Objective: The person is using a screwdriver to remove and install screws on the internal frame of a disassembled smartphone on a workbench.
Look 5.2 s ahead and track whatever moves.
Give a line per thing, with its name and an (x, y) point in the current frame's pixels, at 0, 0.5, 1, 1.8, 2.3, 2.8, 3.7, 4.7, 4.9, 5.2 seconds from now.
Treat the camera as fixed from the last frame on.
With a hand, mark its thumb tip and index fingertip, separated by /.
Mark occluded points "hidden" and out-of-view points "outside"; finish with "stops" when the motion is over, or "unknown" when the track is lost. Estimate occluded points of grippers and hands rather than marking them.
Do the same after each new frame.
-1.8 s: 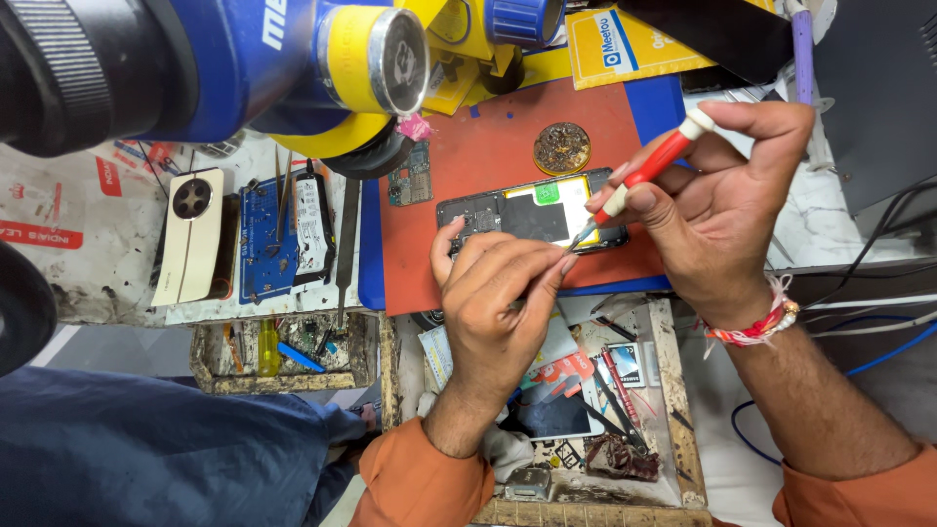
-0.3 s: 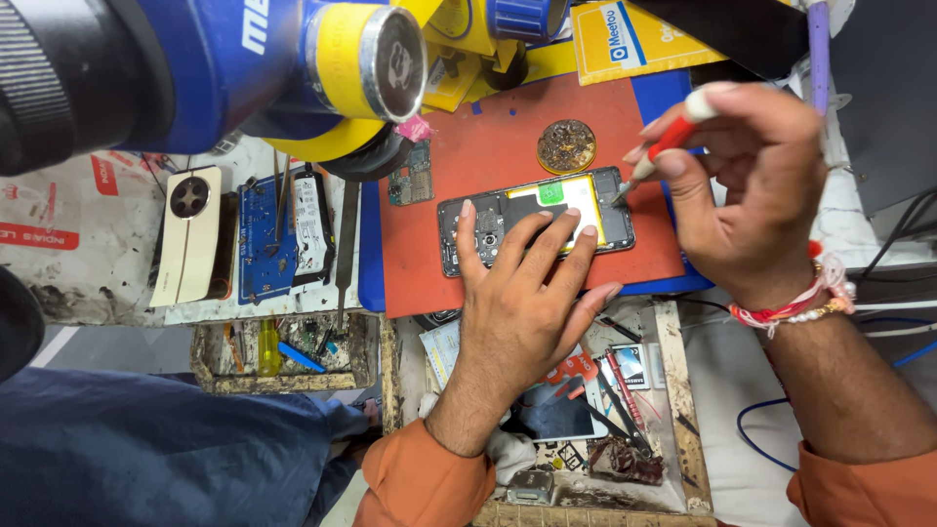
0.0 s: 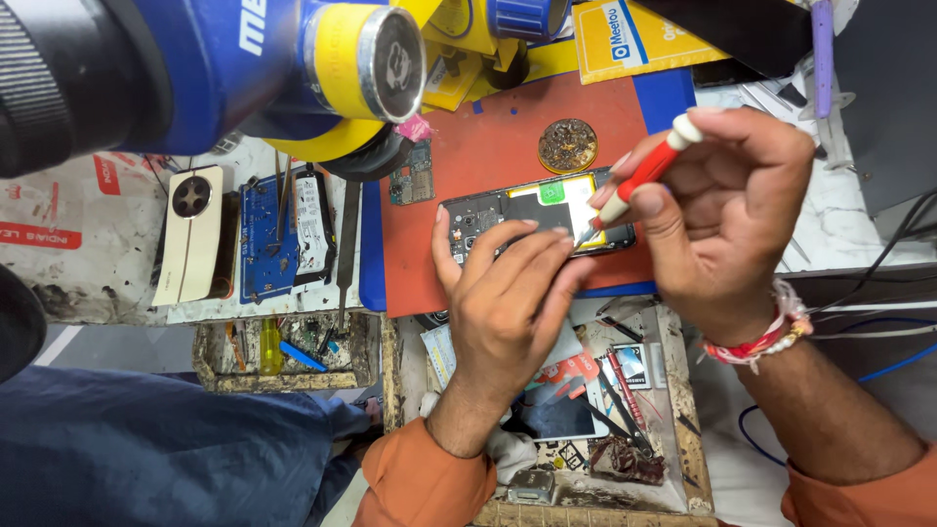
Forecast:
red and white precision screwdriver: (641, 176) (648, 176) (630, 214) (698, 126) (642, 146) (643, 145) (634, 158) (622, 164) (626, 157) (635, 169)
left hand: (583, 269)/(567, 240) (564, 264)/(561, 249) (561, 263)/(556, 251) (611, 291)/(576, 229) (609, 292)/(576, 232) unknown
right hand: (639, 185)/(707, 136) (651, 173)/(725, 128) (627, 222)/(690, 178) (672, 152)/(782, 68) (624, 167)/(671, 89) (627, 170)/(673, 93) (629, 181)/(671, 129) (616, 176)/(630, 135) (617, 184)/(643, 121) (611, 189)/(656, 125)

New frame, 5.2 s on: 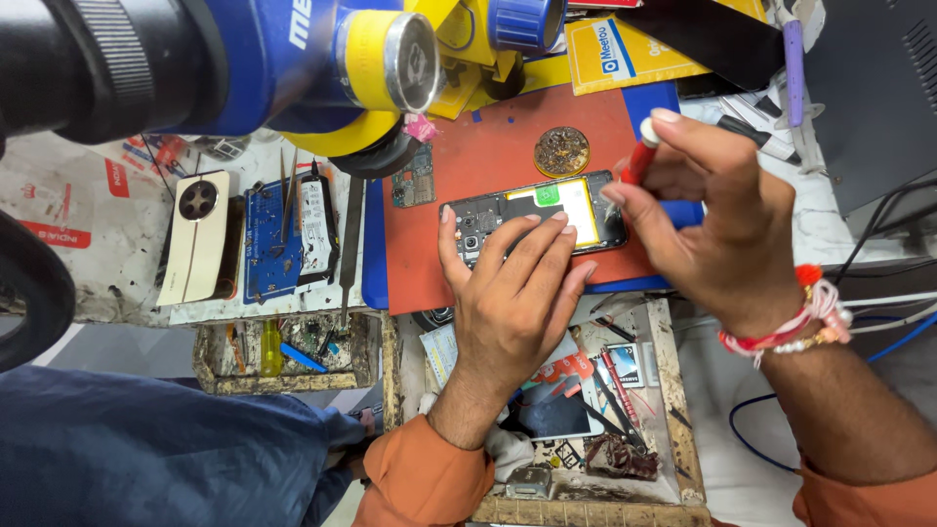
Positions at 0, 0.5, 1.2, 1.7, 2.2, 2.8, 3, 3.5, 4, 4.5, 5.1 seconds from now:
red and white precision screwdriver: (634, 167) (595, 216) (660, 188) (619, 219) (660, 203) (651, 218) (643, 222) (619, 243) (701, 113) (654, 97) (644, 92)
left hand: (587, 269)/(569, 232) (574, 267)/(571, 250) (574, 263)/(568, 254) (573, 262)/(566, 243) (563, 265)/(550, 265) (572, 271)/(567, 257) (573, 271)/(566, 258) (571, 267)/(562, 259) (583, 262)/(567, 216) (592, 271)/(577, 231) (613, 261)/(581, 208)
right hand: (611, 186)/(654, 124) (584, 236)/(625, 180) (631, 204)/(736, 147) (604, 241)/(659, 183) (633, 223)/(708, 158) (626, 237)/(701, 168) (626, 237)/(688, 176) (617, 255)/(660, 203) (665, 135)/(739, 86) (643, 108)/(698, 36) (639, 109)/(687, 34)

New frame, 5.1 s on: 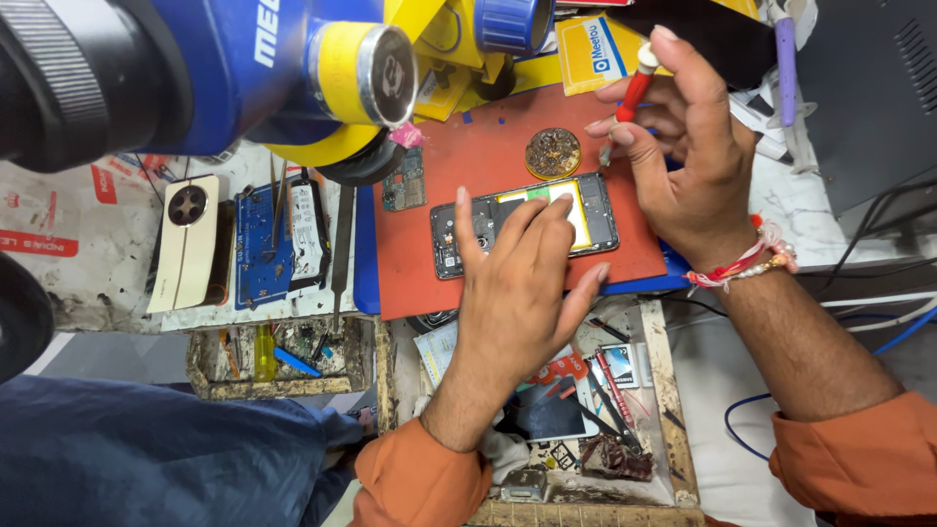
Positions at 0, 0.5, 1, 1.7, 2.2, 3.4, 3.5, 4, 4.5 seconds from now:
red and white precision screwdriver: (628, 102) (633, 105) (644, 106) (671, 92) (672, 93) (681, 90) (674, 93) (666, 101) (670, 104)
left hand: (601, 268)/(569, 216) (623, 249)/(595, 166) (625, 249)/(595, 162) (605, 198)/(601, 178) (605, 198)/(600, 182) (650, 231)/(590, 168) (647, 235)/(588, 172) (622, 201)/(592, 161) (602, 192)/(595, 178)
right hand: (625, 118)/(667, 46) (629, 122)/(666, 47) (633, 126)/(676, 54) (647, 112)/(732, 28) (648, 114)/(733, 32) (664, 102)/(749, 31) (656, 108)/(730, 35) (644, 119)/(722, 45) (645, 125)/(728, 56)

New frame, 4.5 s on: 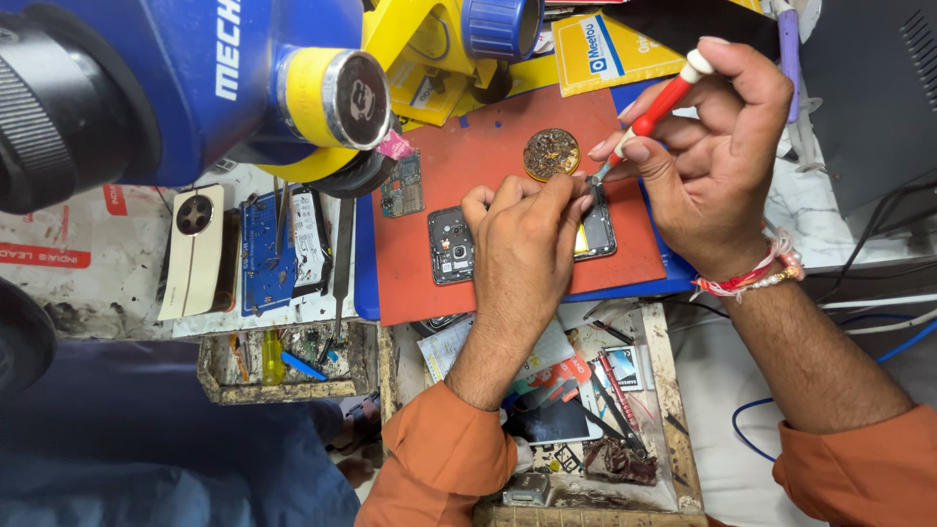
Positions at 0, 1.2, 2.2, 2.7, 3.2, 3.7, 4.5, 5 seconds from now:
red and white precision screwdriver: (651, 114) (638, 111) (636, 113) (638, 111) (638, 111) (612, 122) (594, 123) (597, 120)
left hand: (588, 201)/(581, 187) (634, 237)/(575, 177) stops
right hand: (629, 135)/(707, 66) (626, 123)/(681, 61) (621, 126)/(679, 60) (623, 124)/(682, 59) (622, 126)/(678, 61) (598, 143)/(640, 77) (596, 133)/(608, 100) (580, 128)/(599, 102)

